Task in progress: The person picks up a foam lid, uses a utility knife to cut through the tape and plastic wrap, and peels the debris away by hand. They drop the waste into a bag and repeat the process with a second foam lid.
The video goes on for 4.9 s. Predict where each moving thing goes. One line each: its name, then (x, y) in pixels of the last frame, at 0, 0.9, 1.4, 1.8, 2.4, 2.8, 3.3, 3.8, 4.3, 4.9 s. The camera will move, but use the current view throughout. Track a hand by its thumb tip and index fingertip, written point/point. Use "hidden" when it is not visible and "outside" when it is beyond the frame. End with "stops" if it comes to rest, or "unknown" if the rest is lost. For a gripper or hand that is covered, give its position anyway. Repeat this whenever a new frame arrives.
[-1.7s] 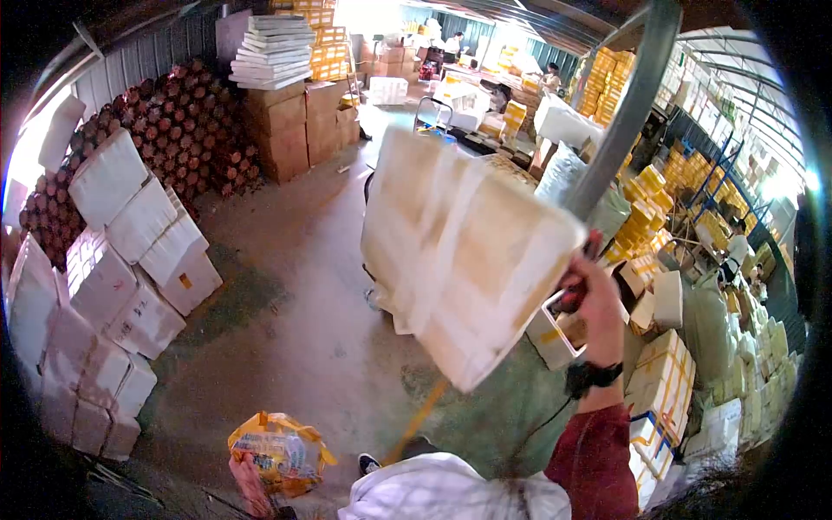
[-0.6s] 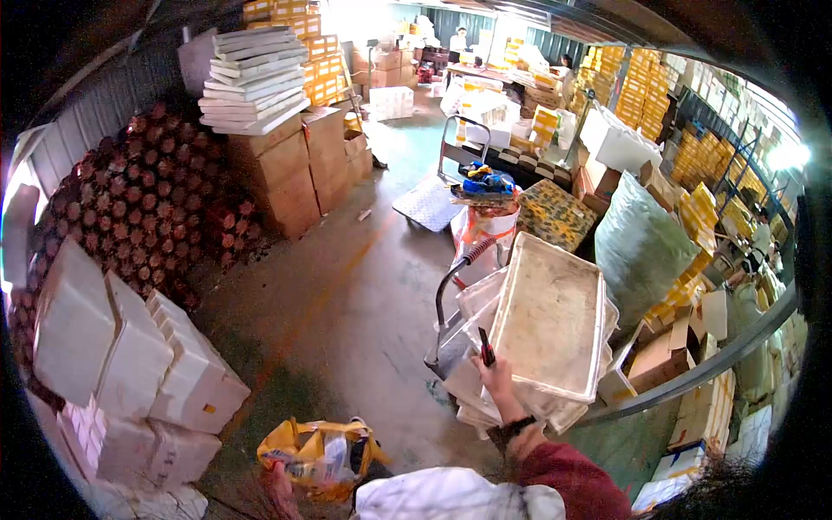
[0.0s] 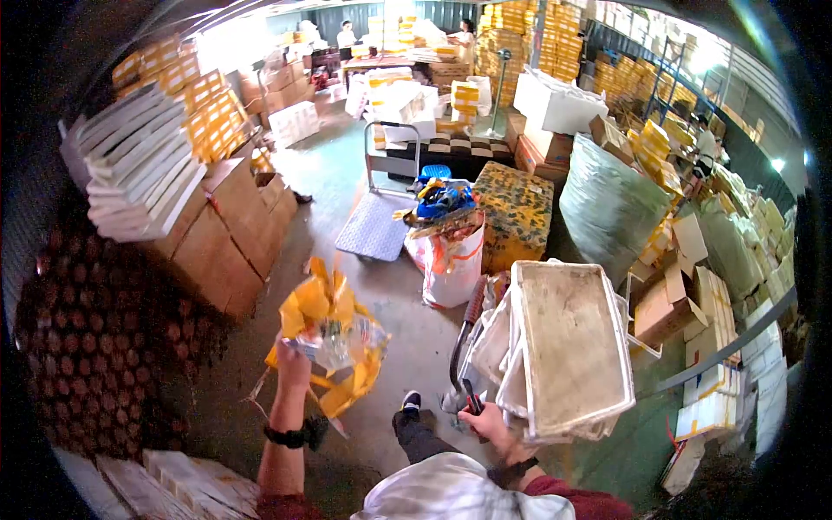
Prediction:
red and black utility knife: (472, 400) (505, 338) (463, 275) (456, 274) (461, 275) (460, 280) (462, 270) (451, 247) (440, 253) (440, 230)
bundle of yellow tape and plastic wrap: (329, 338) (450, 122) (446, 148) (445, 189) (448, 171) (453, 159) (449, 201) (430, 243) (437, 259) (450, 227)
left hand: (307, 330)/(308, 323) (427, 113)/(427, 107) (432, 145)/(435, 139) (451, 206)/(455, 206) (450, 177)/(450, 175) (455, 160)/(451, 156) (459, 214)/(459, 200) (440, 250)/(442, 247) (452, 262)/(451, 264) (457, 225)/(458, 226)
right hand: (459, 414)/(465, 415) (491, 332)/(493, 339) (448, 271)/(453, 279) (444, 269)/(449, 276) (449, 270)/(452, 278) (448, 273)/(451, 281) (452, 263)/(456, 271) (441, 240)/(442, 245) (431, 245)/(431, 251) (433, 223)/(432, 230)

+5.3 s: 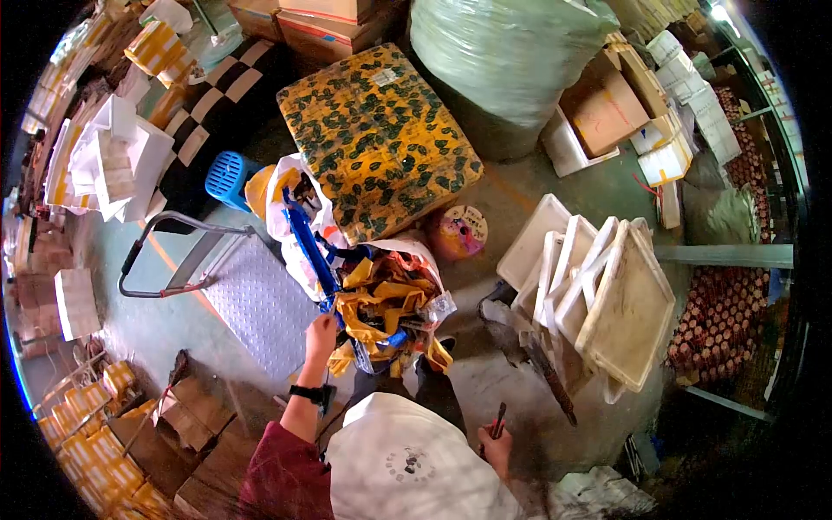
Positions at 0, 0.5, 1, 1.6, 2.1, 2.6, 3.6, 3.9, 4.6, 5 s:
red and black utility knife: (498, 422) (489, 446) (484, 465) (461, 431) (433, 294) (458, 289) (454, 305) (461, 306) stops
bundle of yellow tape and plastic wrap: (377, 305) (377, 305) (408, 296) (383, 308) (395, 308) (408, 301) (406, 290) (414, 294) (384, 310) (380, 296)
left hand: (335, 321)/(335, 322) (345, 348)/(319, 342) (402, 310)/(381, 285) (390, 296)/(389, 289) (389, 293)/(384, 283) (398, 290)/(392, 286) (405, 350)/(405, 322) (406, 337)/(413, 323) (420, 283)/(413, 273) (428, 289)/(422, 277)
right hand: (481, 430)/(485, 432) (474, 455)/(480, 461) (472, 468)/(477, 469) (450, 432)/(457, 436) (425, 296)/(436, 296) (451, 296)/(456, 298) (442, 313)/(445, 314) (449, 316)/(451, 316) (446, 313)/(447, 316) (450, 309)/(452, 314)

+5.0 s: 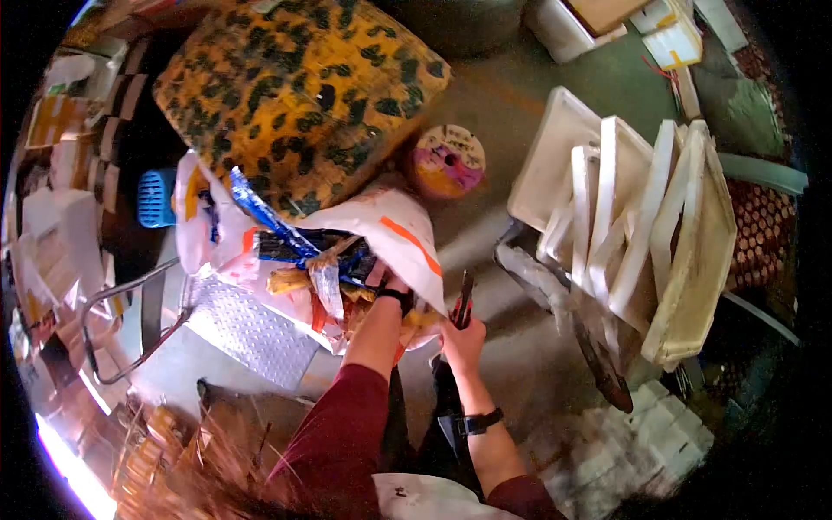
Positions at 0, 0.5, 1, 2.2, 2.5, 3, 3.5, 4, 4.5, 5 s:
red and black utility knife: (463, 303) (455, 317) (455, 322) (444, 313) (447, 314) (445, 306) (434, 314) (452, 341) (523, 459) (504, 499)
bundle of yellow tape and plastic wrap: (351, 292) (363, 324) (380, 323) (362, 317) stops
white and orange waste sack: (368, 266) (357, 277) (369, 279) (365, 277) (365, 277) (366, 271) (356, 279) (358, 283) (370, 276) (370, 276)
left hand: (415, 264)/(404, 247) (374, 359)/(357, 324) (370, 345)/(342, 308) (317, 336)/(295, 312) (312, 322)/(307, 320) (358, 274)/(353, 276) (294, 322)/(298, 327) (250, 389)/(256, 388) (472, 468)/(464, 457) (616, 506)/(635, 497)
right hand: (443, 317)/(448, 325) (437, 332)/(441, 338) (437, 334)/(441, 341) (433, 334)/(437, 339) (439, 333)/(443, 337) (435, 324)/(439, 329) (425, 330)/(431, 334) (436, 357)/(447, 364) (512, 465)/(511, 467) (498, 500)/(494, 503)

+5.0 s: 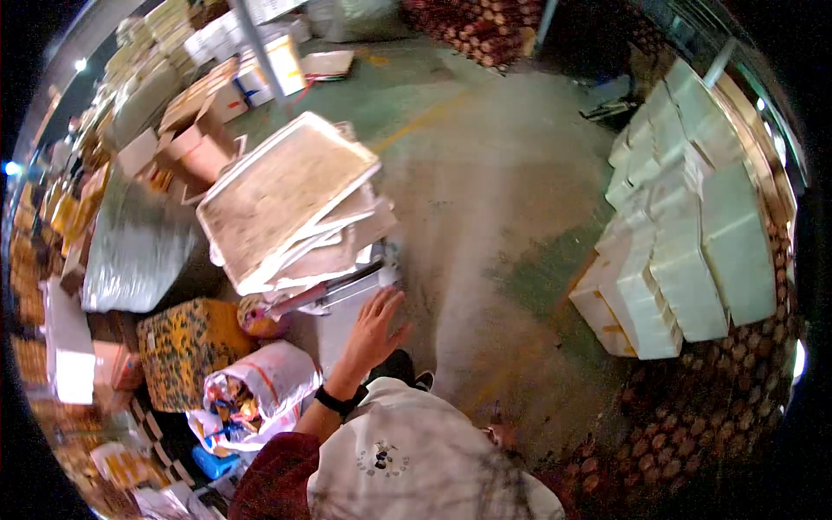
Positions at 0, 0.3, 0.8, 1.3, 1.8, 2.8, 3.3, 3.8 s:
red and black utility knife: (497, 419) (512, 328) (519, 189) (512, 103) (442, 45) hidden hidden outside
white foam lid with red tape: (328, 62) (328, 62) (328, 62) (328, 62) (328, 62) (328, 59) (337, 29) outside
strip of red tape: hidden hidden hidden hidden hidden hidden (347, 25) outside
left hand: (405, 328)/(399, 299) (476, 265)/(473, 261) (499, 120)/(496, 117) (400, 94)/(392, 103) (359, 42)/(356, 47) (349, 63)/(344, 63) (341, 28)/(338, 28) outside
right hand: (489, 426)/(490, 432) (519, 376)/(520, 383) (534, 193)/(537, 201) (507, 104)/(513, 107) (440, 45)/(443, 48) (381, 39)/(382, 41) (368, 24)/(369, 26) outside

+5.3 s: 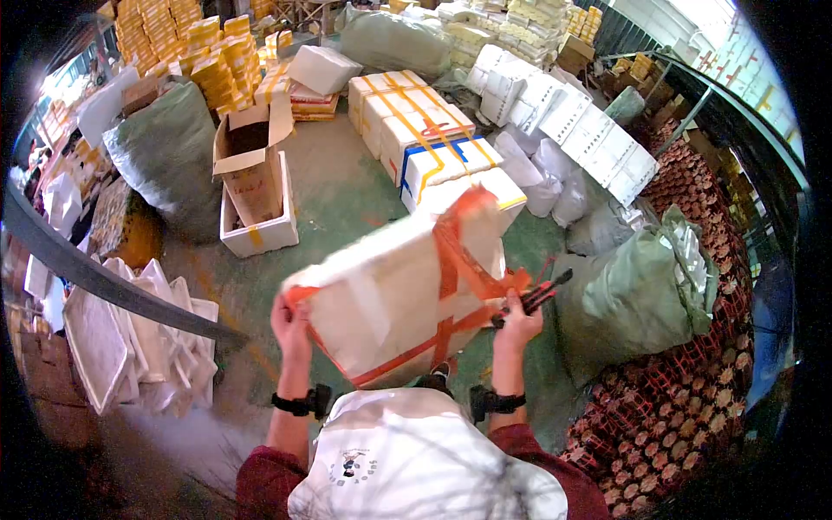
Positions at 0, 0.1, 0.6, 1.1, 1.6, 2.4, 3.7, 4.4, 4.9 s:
red and black utility knife: (533, 298) (558, 301) (581, 315) (531, 258) (436, 271) (587, 322) (624, 372) (473, 238) (454, 281)
white foam lid with red tape: (397, 299) (388, 284) (396, 281) (391, 305) (376, 331) (366, 292) (296, 249) (332, 281) (453, 264)
strip of red tape: (465, 266) (468, 250) (482, 257) (472, 289) (413, 296) (473, 304) (452, 257) (431, 290) (461, 252)
left hand: (307, 303)/(301, 290) (278, 299)/(278, 287) (252, 296)/(258, 282) (252, 336)/(243, 310) (294, 374)/(259, 320) (249, 312)/(238, 294) (184, 309)/(189, 296) (210, 336)/(198, 328) (380, 327)/(371, 289)
right hand: (513, 290)/(521, 294) (536, 290)/(543, 294) (565, 307)/(567, 311) (507, 267)/(515, 262) (410, 290)/(417, 282) (577, 311)/(578, 314) (627, 361)/(621, 367) (449, 251)/(455, 254) (438, 292)/(439, 287)

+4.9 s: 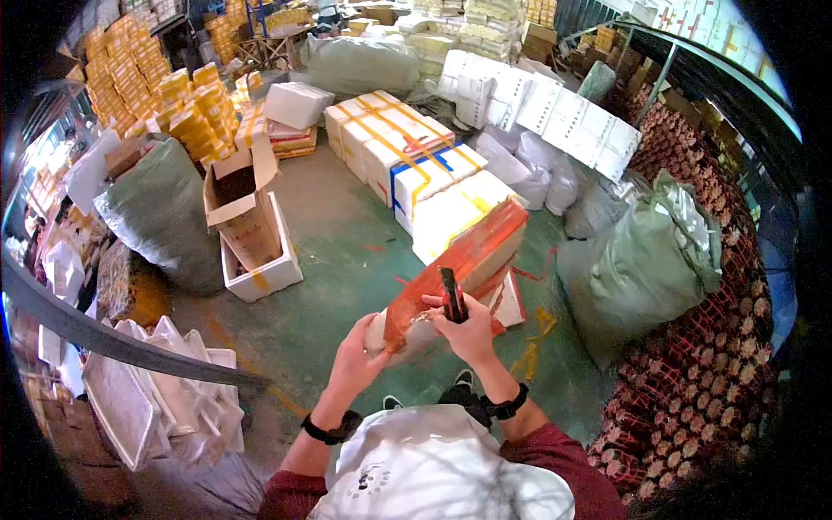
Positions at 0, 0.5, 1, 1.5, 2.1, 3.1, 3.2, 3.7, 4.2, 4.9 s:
red and black utility knife: (452, 295) (574, 280) (549, 290) (621, 324) (643, 351) (625, 342) (592, 340) (496, 431) outside outside
white foam lid with red tape: (449, 279) (426, 323) (465, 331) (412, 353) (336, 318) (314, 329) (336, 358) (408, 473) outside outside
strip of red tape: (455, 266) (507, 295) (492, 296) (528, 325) (570, 331) (593, 364) (566, 359) (489, 432) outside outside
left hand: (390, 351)/(376, 317) (365, 357)/(352, 331) (459, 345)/(440, 320) (376, 351)/(362, 339) (245, 346)/(236, 329) (246, 403)/(248, 392) (277, 424)/(275, 411) (417, 509)/(389, 506) outside outside
right hand: (438, 309)/(439, 304) (559, 276)/(560, 274) (532, 297)/(530, 288) (617, 311)/(616, 311) (646, 340)/(644, 346) (612, 350)/(622, 349) (583, 349)/(585, 341) (491, 458)/(490, 447) outside outside

